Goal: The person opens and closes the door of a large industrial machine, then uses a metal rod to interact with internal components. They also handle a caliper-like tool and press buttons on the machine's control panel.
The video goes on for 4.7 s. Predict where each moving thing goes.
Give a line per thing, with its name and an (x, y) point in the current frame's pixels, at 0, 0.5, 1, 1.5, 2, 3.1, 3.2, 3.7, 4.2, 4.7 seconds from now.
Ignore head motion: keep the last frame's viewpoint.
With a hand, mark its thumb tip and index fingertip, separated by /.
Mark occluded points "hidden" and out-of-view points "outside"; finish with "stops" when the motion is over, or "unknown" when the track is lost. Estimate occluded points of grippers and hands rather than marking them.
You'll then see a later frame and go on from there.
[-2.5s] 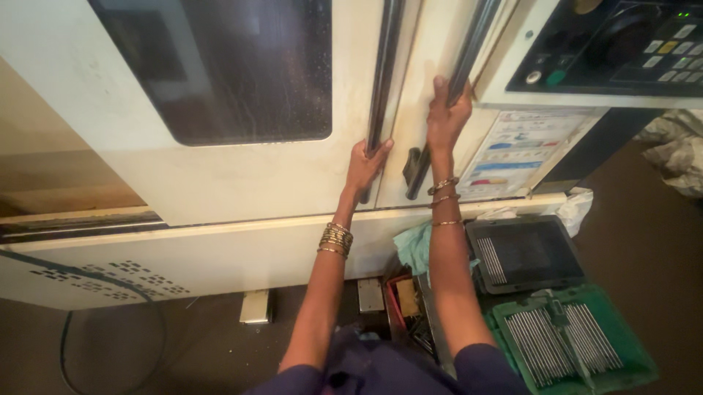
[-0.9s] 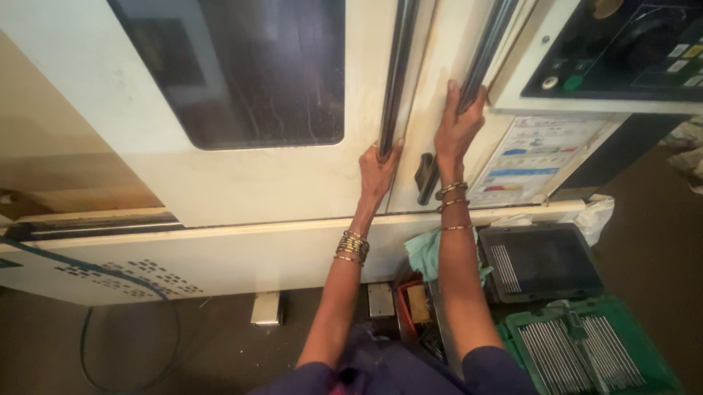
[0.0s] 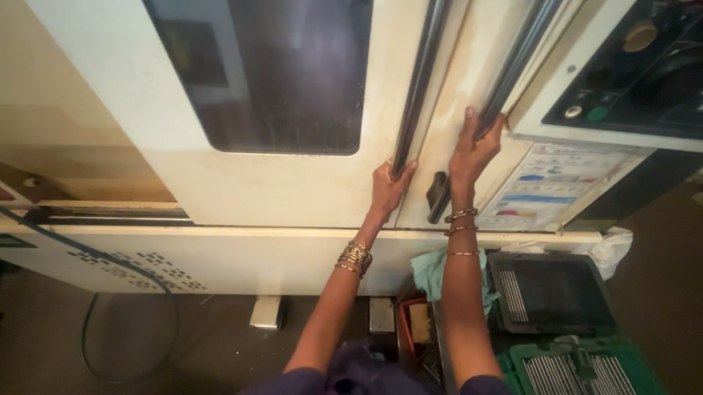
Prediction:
left hand: (417, 162)/(407, 175) (416, 164)/(408, 175) (416, 166)/(410, 168) (418, 167)/(408, 177) (419, 172)/(412, 176) (435, 131)/(418, 152) stops
right hand: (472, 108)/(477, 110) (472, 107)/(474, 118) (471, 111)/(476, 114) (474, 113)/(476, 116) (476, 118)/(480, 121) stops

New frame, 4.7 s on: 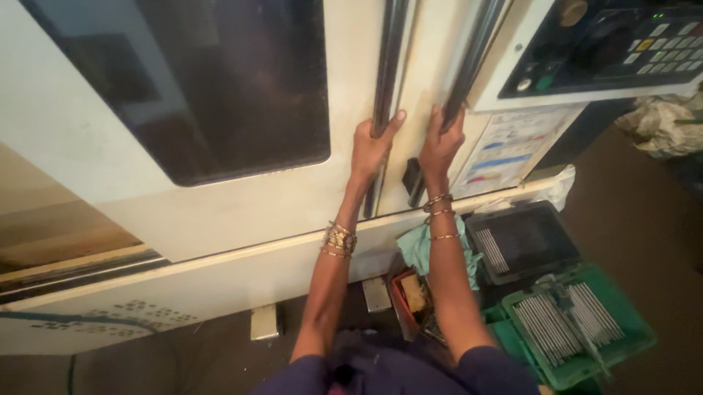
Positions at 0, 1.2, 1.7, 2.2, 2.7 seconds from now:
sliding machine door with window: (248, 134) (93, 166) (27, 178) (24, 162) (25, 147)
left hand: (402, 117)/(386, 143) (225, 128)/(220, 162) (169, 141)/(171, 176) (178, 145)/(184, 170) (178, 147)/(185, 165)
right hand: (437, 106)/(450, 95) (435, 116)/(445, 105) (426, 140)/(452, 131) (281, 101)/(284, 113) (275, 72)/(274, 77)

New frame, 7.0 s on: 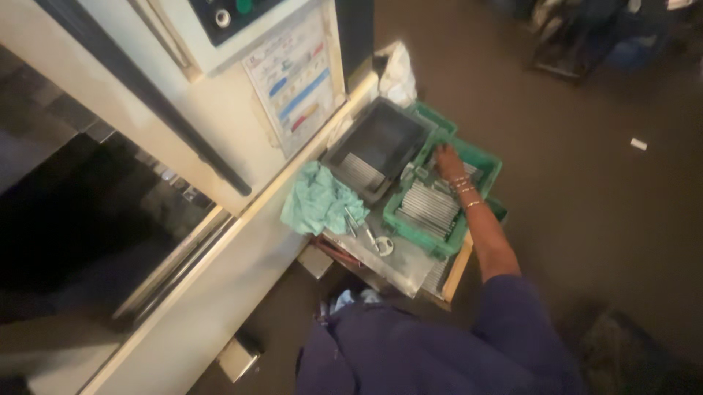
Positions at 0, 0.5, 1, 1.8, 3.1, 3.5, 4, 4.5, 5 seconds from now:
thin steel rod: hidden hidden hidden (300, 198) (79, 244) (155, 234) (192, 238) (241, 240) (259, 239)
right hand: (433, 164)/(435, 151) (436, 159)/(436, 154) (442, 151)/(442, 146) (305, 186)/(314, 155) (78, 235)/(75, 226) (139, 195)/(135, 179) (273, 226)/(278, 205) (343, 222)/(346, 221) (355, 238)/(358, 236)

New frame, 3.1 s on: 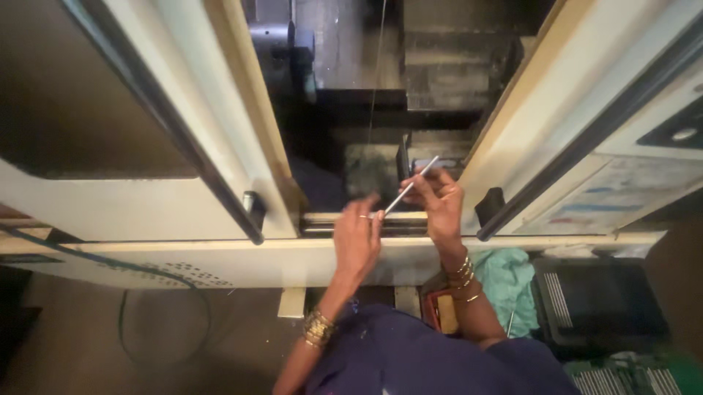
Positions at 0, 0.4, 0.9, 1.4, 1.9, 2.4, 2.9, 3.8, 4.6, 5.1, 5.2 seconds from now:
mint green cloth: (505, 287) (505, 287) (505, 287) (505, 287) (505, 287) (505, 287) (505, 287) (509, 269) (503, 259) (540, 265) (540, 265)
thin steel rod: (411, 184) (461, 198) (470, 229) (501, 267) (521, 283) (520, 294) (505, 278) hidden hidden (454, 242) (446, 235)
thin steel rod: (526, 330) (526, 330) (526, 330) (529, 326) (533, 322) outside stops
left hand: (375, 214)/(365, 201) (407, 232)/(405, 241) (413, 245)/(407, 265) (433, 269)/(426, 287) (446, 276)/(436, 293) (453, 284)/(441, 300) (445, 277)/(436, 293) (457, 282)/(450, 286) (451, 277)/(435, 285) (414, 255)/(410, 267) (410, 250)/(407, 256)
right hand: (419, 180)/(418, 171) (472, 187)/(477, 173) (475, 266)/(495, 256) (524, 317)/(525, 318) (526, 343)/(527, 342) outside (518, 320)/(536, 319) (480, 259)/(482, 263) (463, 257)/(465, 263) (494, 242)/(508, 230) (458, 243)/(461, 225)

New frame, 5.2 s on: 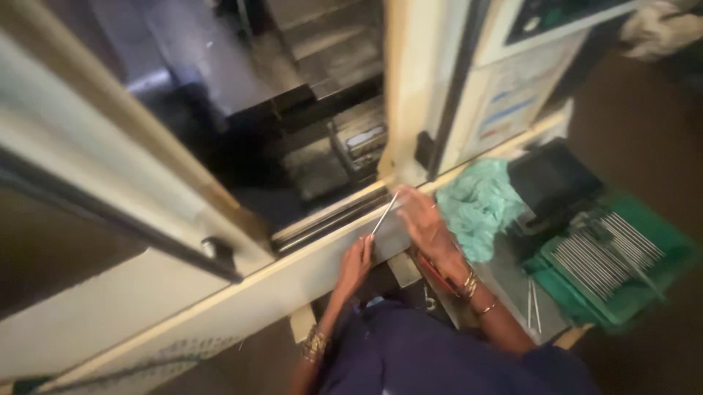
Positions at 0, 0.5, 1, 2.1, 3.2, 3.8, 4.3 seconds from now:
sliding machine door with window: (88, 225) (88, 225) outside (8, 236) outside (90, 201) (156, 196)
thin steel rod: (386, 214) (289, 170) (252, 73) (237, 79) (191, 61) (191, 61) hidden
left hand: (370, 238)/(371, 245) (166, 215)/(106, 234) (126, 188)/(71, 193) (130, 190)/(98, 196) (183, 196)/(181, 195) (192, 185)/(194, 199) (313, 150)/(307, 165)
right hand: (407, 214)/(404, 197) (311, 158)/(321, 121) (276, 71)/(285, 61) (246, 86)/(249, 87) (272, 180)/(270, 162) (485, 78)/(515, 52) (511, 90)/(545, 48)

